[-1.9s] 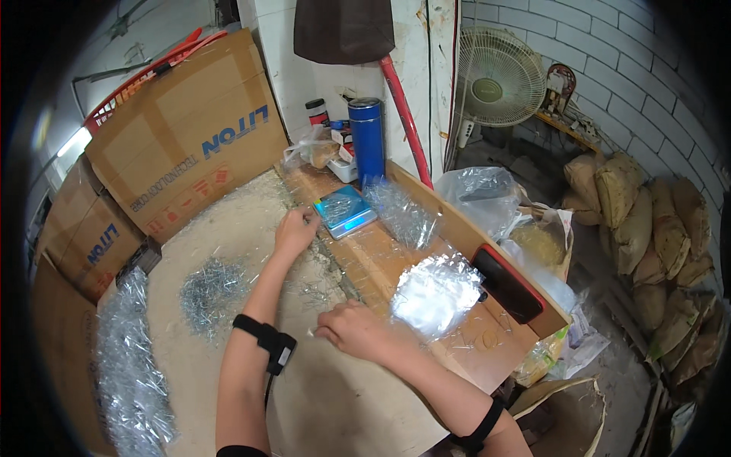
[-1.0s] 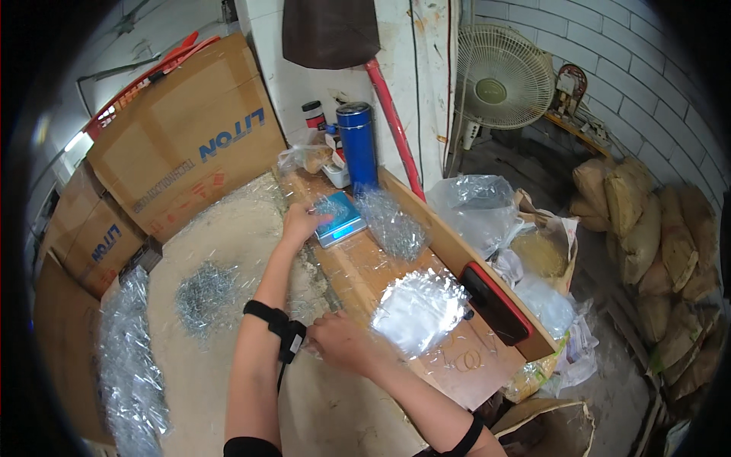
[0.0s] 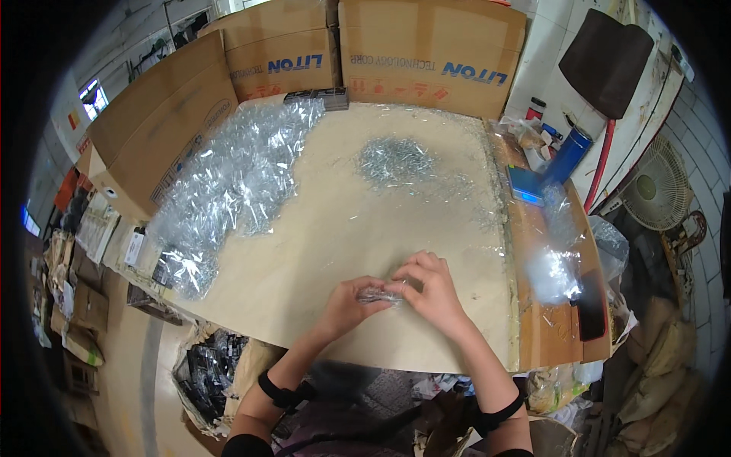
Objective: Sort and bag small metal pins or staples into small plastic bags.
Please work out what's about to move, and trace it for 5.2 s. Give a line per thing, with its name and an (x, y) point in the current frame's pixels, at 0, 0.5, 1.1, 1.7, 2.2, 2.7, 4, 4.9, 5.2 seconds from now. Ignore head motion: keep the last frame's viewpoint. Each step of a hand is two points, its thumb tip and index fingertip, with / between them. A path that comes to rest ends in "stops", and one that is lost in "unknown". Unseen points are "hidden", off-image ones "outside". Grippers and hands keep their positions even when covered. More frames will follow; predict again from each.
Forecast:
small clear bag of metal pins: (380, 295) (354, 303) (361, 298) (356, 299) (354, 296) (358, 302) stops
left hand: (387, 306)/(386, 290) (368, 310)/(366, 293) (366, 310)/(366, 292) (361, 307)/(361, 293) (358, 306)/(355, 292) (362, 314)/(360, 298) (363, 316)/(364, 299) (364, 317)/(363, 297) (364, 321)/(362, 288)
right hand: (398, 284)/(400, 280) (369, 296)/(370, 292) (388, 278)/(388, 281) (417, 262)/(416, 258) (378, 296)/(375, 276) (383, 295)/(385, 292) (374, 298)/(372, 290) (408, 263)/(409, 254) (366, 310)/(369, 291)

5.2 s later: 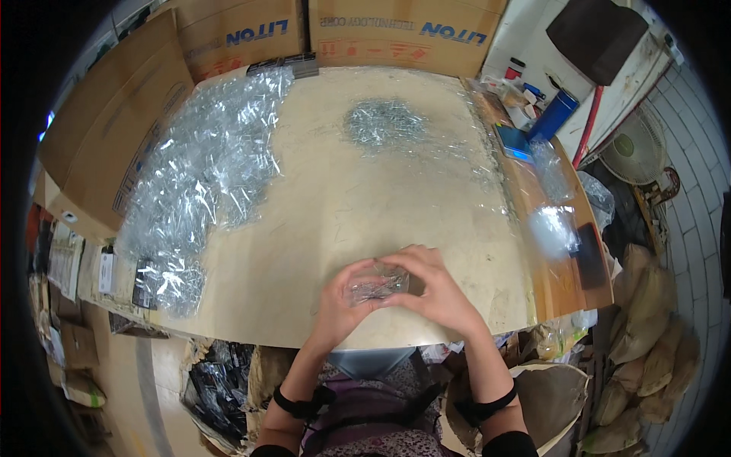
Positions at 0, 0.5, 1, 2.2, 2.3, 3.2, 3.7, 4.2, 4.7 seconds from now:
small clear bag of metal pins: (378, 284) (396, 283) (589, 190) hidden hidden hidden hidden hidden hidden
heap of loose metal pins: (383, 123) (383, 123) (383, 123) (383, 123) (383, 123) (365, 130) (400, 144) (411, 118) (402, 131)
left hand: (384, 301)/(374, 266) (358, 283)/(368, 273) (355, 279)/(365, 286) (354, 287)/(362, 291) (354, 287)/(362, 291) (363, 169)/(353, 144) (364, 148)/(361, 122) (365, 109)/(367, 95) (364, 78)/(366, 71)
right hand: (391, 290)/(390, 269) (418, 280)/(421, 276) (585, 187)/(586, 190) (549, 207)/(550, 199) (533, 216)/(534, 207) (391, 137)/(398, 117) (435, 144)/(439, 129) (448, 113)/(455, 104) (449, 93)/(459, 91)

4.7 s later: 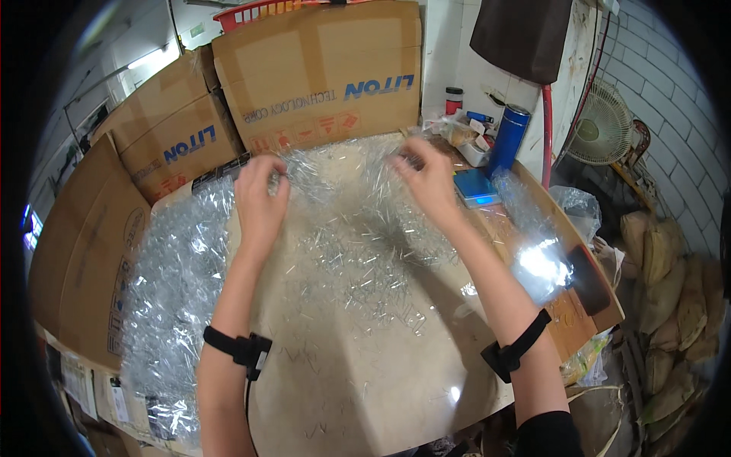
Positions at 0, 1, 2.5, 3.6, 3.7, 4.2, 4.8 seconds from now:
heap of loose metal pins: (348, 228) (359, 275) (348, 304) stops
left hand: (290, 186)/(289, 178) (355, 339)/(341, 302) outside outside outside stops
right hand: (384, 171)/(395, 162) (411, 322)/(396, 295) outside (415, 446)/(424, 436) (404, 434)/(408, 418) (379, 423)/(363, 400) (407, 411)/(371, 403)

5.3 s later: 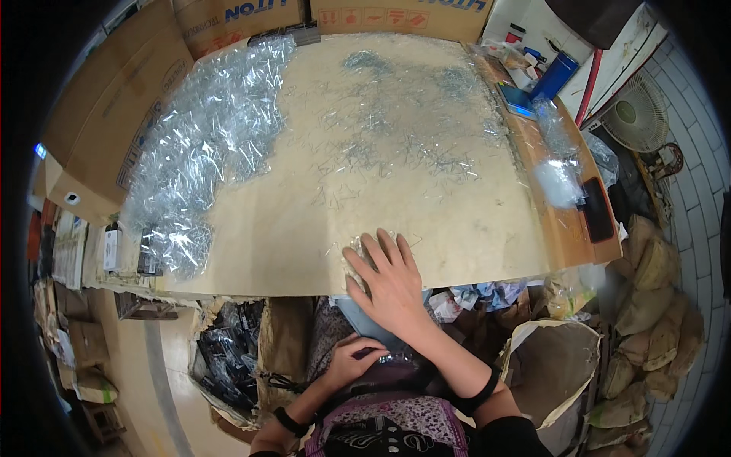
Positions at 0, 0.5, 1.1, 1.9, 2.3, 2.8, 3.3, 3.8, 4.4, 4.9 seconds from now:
small clear plastic bag: (389, 361) (390, 346) (392, 342) (391, 344) (393, 342) (390, 347) (381, 341) (384, 322) (376, 255) (208, 250)
left hand: (382, 354)/(380, 349) (383, 353)/(381, 348) (380, 348)/(379, 344) (382, 352)/(382, 347) (382, 352)/(382, 348) (380, 351)/(381, 347) (385, 359)/(386, 318) (386, 336)/(390, 314) (378, 265)/(371, 245) (213, 247)/(203, 241)
right hand: (349, 281)/(351, 249) (407, 296)/(390, 275) (424, 271)/(400, 250) (419, 326)/(401, 314) (411, 337)/(407, 327) (397, 355)/(394, 338) (402, 350)/(392, 335) (397, 314)/(396, 303) (398, 223)/(394, 217) (486, 145)/(484, 128)

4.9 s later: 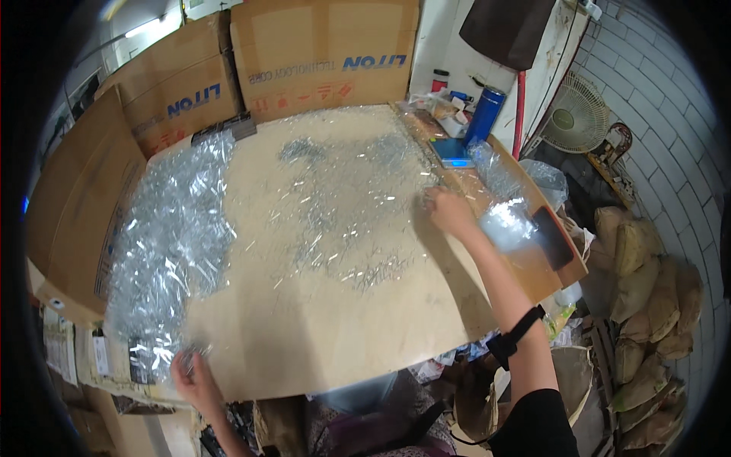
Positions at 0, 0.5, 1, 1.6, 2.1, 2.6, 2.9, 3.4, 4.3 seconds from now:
small clear plastic bag: (192, 359) (178, 368) (176, 366) (181, 356) hidden hidden hidden hidden hidden
small clear plastic bag: hidden hidden hidden (517, 237) (394, 394) (360, 396) (366, 417) (372, 428) (376, 422)
left hand: (196, 356)/(186, 351) (184, 364)/(173, 364) (183, 362)/(168, 365) (194, 354)/(158, 355) (367, 396)/(360, 374) (341, 403)/(346, 400) (357, 408)/(355, 403) (362, 421)/(358, 415) (368, 427)/(367, 423)
right hand: (429, 210)/(424, 192) (451, 182)/(448, 167) (465, 206)/(469, 200) (511, 245)/(513, 237) (405, 370)/(408, 370) (372, 390)/(371, 387) (370, 398)/(372, 393) (376, 419)/(371, 410) (376, 343)/(382, 310)

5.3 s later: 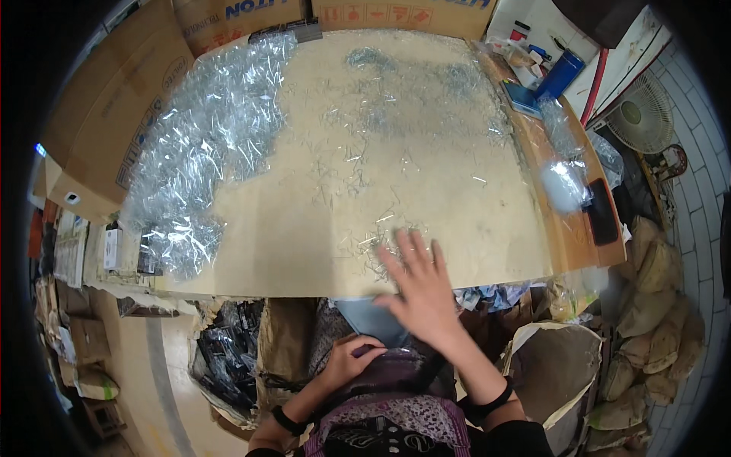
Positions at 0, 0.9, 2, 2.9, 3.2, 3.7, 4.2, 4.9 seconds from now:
small clear plastic bag: (391, 356) (391, 349) (390, 352) (199, 238) (199, 232) hidden hidden hidden
small clear plastic bag: hidden hidden hidden hidden hidden hidden (541, 220) (404, 347)
left hand: (381, 353)/(379, 346) (378, 355)/(379, 349) (381, 357)/(381, 352) (212, 241)/(197, 234) (206, 236)/(182, 221) (369, 266)/(371, 236) (409, 310)/(397, 268) (388, 343)/(384, 339)
right hand: (382, 296)/(384, 251) (430, 334)/(423, 323) (399, 355)/(397, 342) (386, 140)/(388, 118) (439, 176)/(430, 156) (540, 193)/(545, 182) (526, 229)/(527, 225) (406, 331)/(406, 329)

